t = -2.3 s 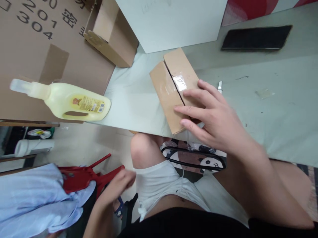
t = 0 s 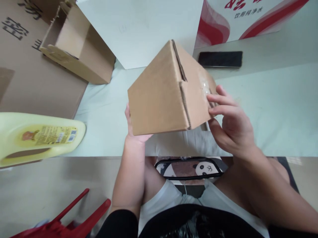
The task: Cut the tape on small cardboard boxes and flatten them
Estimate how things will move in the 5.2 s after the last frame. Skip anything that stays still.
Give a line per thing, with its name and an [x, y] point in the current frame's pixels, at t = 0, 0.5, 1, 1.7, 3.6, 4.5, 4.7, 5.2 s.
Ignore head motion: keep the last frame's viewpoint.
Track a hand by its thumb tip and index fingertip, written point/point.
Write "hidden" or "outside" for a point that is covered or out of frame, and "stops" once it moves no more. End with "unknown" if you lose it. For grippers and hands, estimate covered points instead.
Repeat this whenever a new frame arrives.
small taped brown cardboard box: [171, 93] [188, 104] [184, 118] [178, 119] stops
white utility knife: [204, 126] hidden hidden [205, 109] [218, 148] [211, 146] [212, 147] [212, 148]
left hand: [129, 101]/[148, 99] [143, 106]/[156, 106] [146, 105]/[151, 103] [163, 121]/[168, 101] [171, 120]/[177, 113] stops
right hand: [210, 121]/[206, 110] [223, 120]/[209, 97] [199, 129]/[192, 125] [206, 114]/[207, 108] [197, 136]/[199, 133] [193, 134]/[194, 132] [193, 135]/[195, 133] [194, 136]/[196, 137]

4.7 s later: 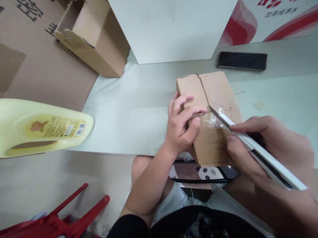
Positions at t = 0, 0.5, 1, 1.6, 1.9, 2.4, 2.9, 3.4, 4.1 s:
white utility knife: [256, 151] [258, 153] [265, 160] [271, 166] [273, 170] [275, 171] [272, 170] [269, 167] [273, 172]
right hand: [228, 137]/[231, 134] [230, 138]/[234, 139] [235, 144]/[238, 144] [246, 147]/[245, 154] [248, 150]/[251, 161] [251, 161]/[256, 168] [240, 151]/[245, 157] [238, 144]/[241, 152] [241, 151]/[244, 159]

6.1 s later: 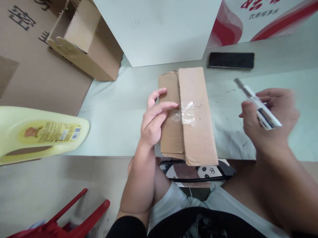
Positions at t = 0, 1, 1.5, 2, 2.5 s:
small taped brown cardboard box: [187, 116] [202, 103] [215, 89] [202, 85] [202, 85]
left hand: [166, 112]/[176, 109] [174, 103]/[163, 106] [173, 100]/[166, 100] [162, 96]/[166, 98] [169, 98]/[167, 105]
right hand: [239, 102]/[251, 97] [223, 114]/[217, 111] [266, 94]/[235, 94] [228, 104]/[224, 100] unknown

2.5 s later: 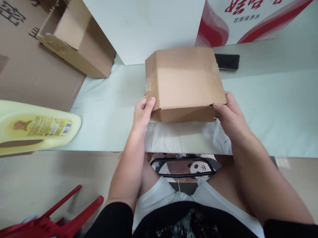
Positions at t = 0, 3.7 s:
small taped brown cardboard box: [185, 85] [194, 94]
left hand: [153, 97]/[154, 103] [148, 90]/[159, 95]

